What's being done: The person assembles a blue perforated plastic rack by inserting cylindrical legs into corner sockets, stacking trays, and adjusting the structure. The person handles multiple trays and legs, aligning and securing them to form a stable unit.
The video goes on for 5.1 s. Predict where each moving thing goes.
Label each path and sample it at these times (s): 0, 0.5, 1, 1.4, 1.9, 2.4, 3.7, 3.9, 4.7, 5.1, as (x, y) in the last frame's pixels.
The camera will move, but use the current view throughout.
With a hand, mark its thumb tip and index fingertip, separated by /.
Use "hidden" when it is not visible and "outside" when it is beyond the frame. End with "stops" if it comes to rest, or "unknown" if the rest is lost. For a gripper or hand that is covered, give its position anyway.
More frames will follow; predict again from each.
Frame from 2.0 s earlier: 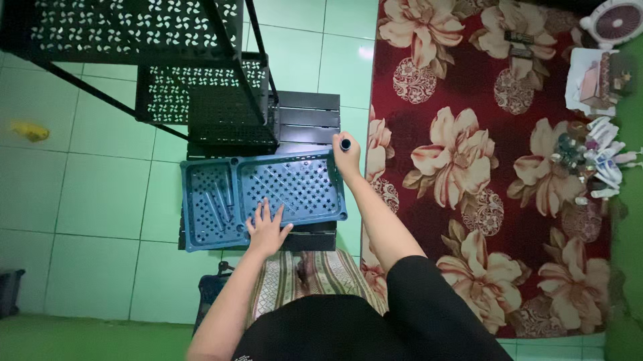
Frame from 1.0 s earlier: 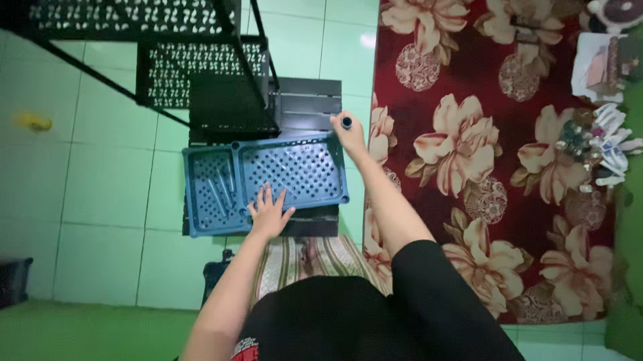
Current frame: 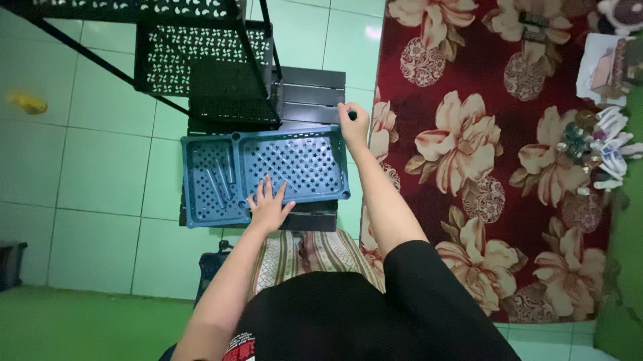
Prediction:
blue plastic tube leg: (215, 189) (215, 189) (215, 189) (215, 189) (215, 189) (215, 189) (215, 189) (208, 184) (184, 164) (292, 169)
left hand: (292, 203)/(284, 183) (292, 203)/(284, 183) (293, 203)/(284, 181) (262, 190)/(253, 168) (213, 188)/(199, 173) (205, 179)/(188, 155) (218, 185)/(212, 165) (214, 181)/(204, 166) (187, 175)/(179, 170) (273, 171)/(275, 152)
right hand: (340, 104)/(345, 116) (339, 106)/(345, 118) (338, 105)/(344, 116) (343, 118)/(363, 107) (272, 184)/(272, 172) (273, 202)/(277, 195) (277, 208)/(280, 202) (276, 207)/(279, 201) (283, 175)/(283, 167) (290, 166)/(292, 140)

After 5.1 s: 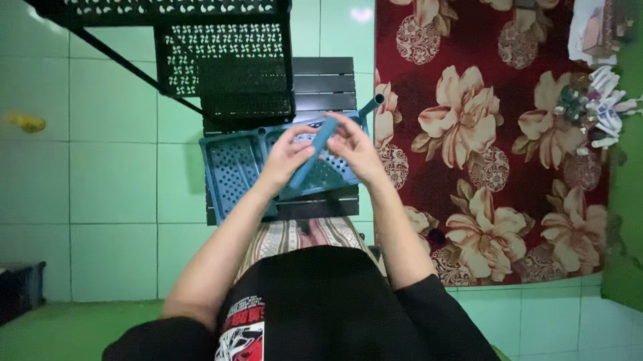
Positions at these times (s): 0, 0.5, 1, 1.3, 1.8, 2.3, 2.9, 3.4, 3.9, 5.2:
blue plastic tube leg: (313, 151) (345, 123) (326, 132) (322, 134) (323, 137) (347, 138) (395, 154) (382, 168) (370, 173) (361, 169)
left hand: (311, 149)/(310, 131) (314, 147)/(311, 129) (323, 149)/(318, 132) (322, 149)/(320, 135) (316, 147)/(314, 135) (319, 155)/(308, 139) (328, 178)/(307, 157) (336, 184)/(308, 159) stops
right hand: (330, 142)/(328, 117) (368, 120)/(377, 99) (359, 131)/(350, 128) (355, 132)/(349, 131) (352, 132)/(343, 133) (364, 130)/(354, 129) (392, 156)/(400, 150) (380, 173)/(385, 166) (377, 178)/(377, 172) (364, 165)/(371, 173)

